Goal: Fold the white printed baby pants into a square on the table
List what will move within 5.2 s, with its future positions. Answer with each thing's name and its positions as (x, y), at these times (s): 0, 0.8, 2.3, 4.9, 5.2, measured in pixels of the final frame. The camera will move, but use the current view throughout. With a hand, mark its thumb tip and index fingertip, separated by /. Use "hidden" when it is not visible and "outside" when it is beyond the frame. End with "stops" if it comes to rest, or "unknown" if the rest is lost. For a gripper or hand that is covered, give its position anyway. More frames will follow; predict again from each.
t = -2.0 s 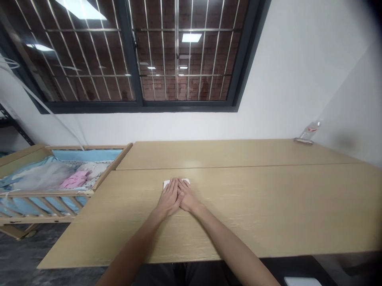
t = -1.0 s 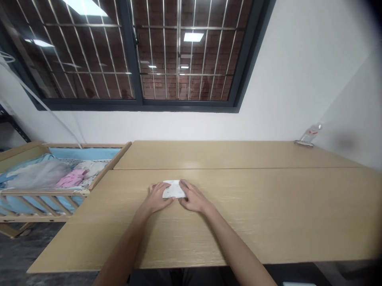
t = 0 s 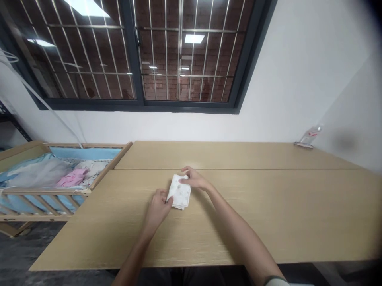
white printed baby pants: (179, 191) (178, 191) (178, 197) (149, 265) (176, 211)
left hand: (170, 196)/(166, 192) (184, 218)/(180, 204) (168, 196)/(161, 200) unknown
right hand: (180, 181)/(182, 171) (171, 208)/(161, 194) (186, 182)/(185, 181) (181, 223)/(175, 216) (200, 178)/(199, 171)

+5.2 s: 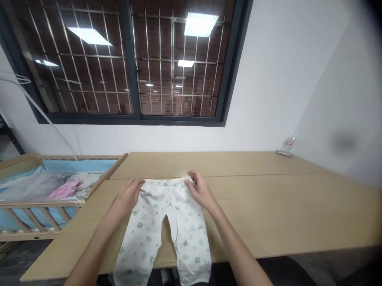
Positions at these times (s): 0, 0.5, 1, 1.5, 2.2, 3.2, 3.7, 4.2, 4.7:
white printed baby pants: (167, 210) (172, 207) (175, 204) (179, 204) (173, 198) (146, 209) (145, 210) (143, 197) (143, 197)
left hand: (140, 186)/(145, 184) (159, 195)/(159, 190) (164, 192)/(157, 185) (177, 195)/(173, 191) (210, 243)/(206, 245) (134, 240)/(128, 259) (127, 251)/(127, 263) (148, 263)/(145, 244) (153, 273)/(148, 248)
right hand: (187, 181)/(187, 175) (187, 190)/(184, 186) (181, 187)/(182, 180) (184, 178)/(185, 175) (184, 179)/(184, 178) (156, 177)/(157, 173) (152, 178)/(152, 177) (134, 229)/(125, 216) (144, 222)/(136, 212)

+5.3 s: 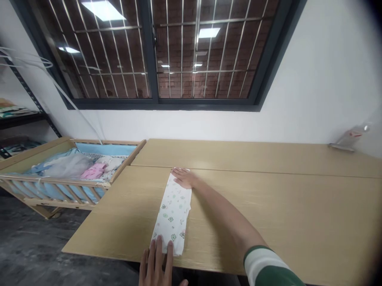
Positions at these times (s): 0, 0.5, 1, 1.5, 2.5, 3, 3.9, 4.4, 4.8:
white printed baby pants: (174, 211) (174, 211) (180, 216) (197, 233) (186, 200) stops
left hand: (181, 271)/(172, 241) (167, 255)/(167, 240) (165, 266)/(171, 257) (163, 271)/(188, 269) (179, 181)/(180, 179) (189, 229)/(186, 215) (186, 228)/(185, 213) (168, 215)/(171, 212) (169, 217)/(172, 219)
right hand: (174, 179)/(170, 172) (176, 198)/(173, 197) (186, 271)/(177, 256) (205, 278)/(195, 268) (191, 177)/(189, 173) (168, 230)/(156, 214) (179, 187)/(174, 176) (191, 213)/(187, 202) (196, 219)/(191, 214)

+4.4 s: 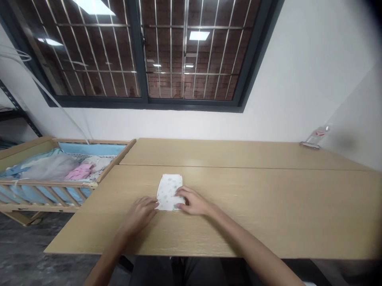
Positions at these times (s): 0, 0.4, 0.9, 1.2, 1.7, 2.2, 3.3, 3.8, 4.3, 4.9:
white printed baby pants: (169, 192) (172, 194) (175, 190) (175, 188) (175, 189) (175, 186) (175, 185) (178, 188) (178, 192) (177, 191)
left hand: (156, 209)/(159, 207) (157, 212)/(160, 213) (165, 183)/(166, 186) (163, 182)/(165, 181) (167, 180)/(168, 176) (175, 189)/(172, 179) (167, 190)/(171, 183) (169, 191)/(167, 191) (173, 199)/(170, 193) (189, 217)/(183, 205)
right hand: (177, 206)/(174, 196) (183, 212)/(178, 208) (185, 183)/(183, 188) (185, 179)/(183, 181) (180, 182)/(178, 178) (171, 195)/(169, 181) (186, 190)/(180, 180) (181, 178)/(182, 170) (180, 175)/(179, 170) (172, 210)/(162, 202)

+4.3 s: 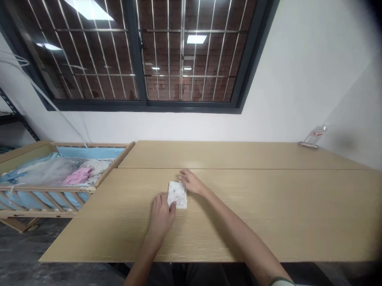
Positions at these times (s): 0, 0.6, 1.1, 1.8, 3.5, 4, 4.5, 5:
white printed baby pants: (177, 195) (176, 193) (176, 193) (179, 195) hidden outside (164, 253) (182, 212)
left hand: (172, 202)/(169, 196) (188, 220)/(182, 207) (188, 218)/(180, 203) (175, 192)/(167, 193) unknown
right hand: (179, 177)/(178, 172) (172, 213)/(161, 204) (177, 188)/(171, 181) (182, 186)/(182, 182) unknown

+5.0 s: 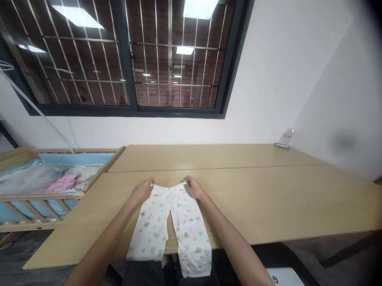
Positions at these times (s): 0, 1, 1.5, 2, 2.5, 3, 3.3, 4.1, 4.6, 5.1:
white printed baby pants: (170, 208) (174, 194) (173, 193) (174, 194) (161, 202) (148, 208) (146, 211) (141, 200) stops
left hand: (151, 186)/(154, 184) (162, 182)/(157, 177) (191, 206)/(186, 207) (213, 235)/(209, 234) (185, 222)/(180, 238) (141, 233)/(136, 252) (133, 238)/(131, 254) (148, 255)/(144, 237) (148, 260)/(150, 240) (147, 259)/(149, 240)
right hand: (186, 184)/(183, 180) (180, 179)/(179, 174) (185, 170)/(185, 169) (184, 172)/(184, 171) (174, 165)/(177, 162) (157, 170)/(159, 166) (154, 173)/(154, 170) (129, 235)/(118, 221) (144, 208)/(138, 197) (153, 181)/(150, 174)

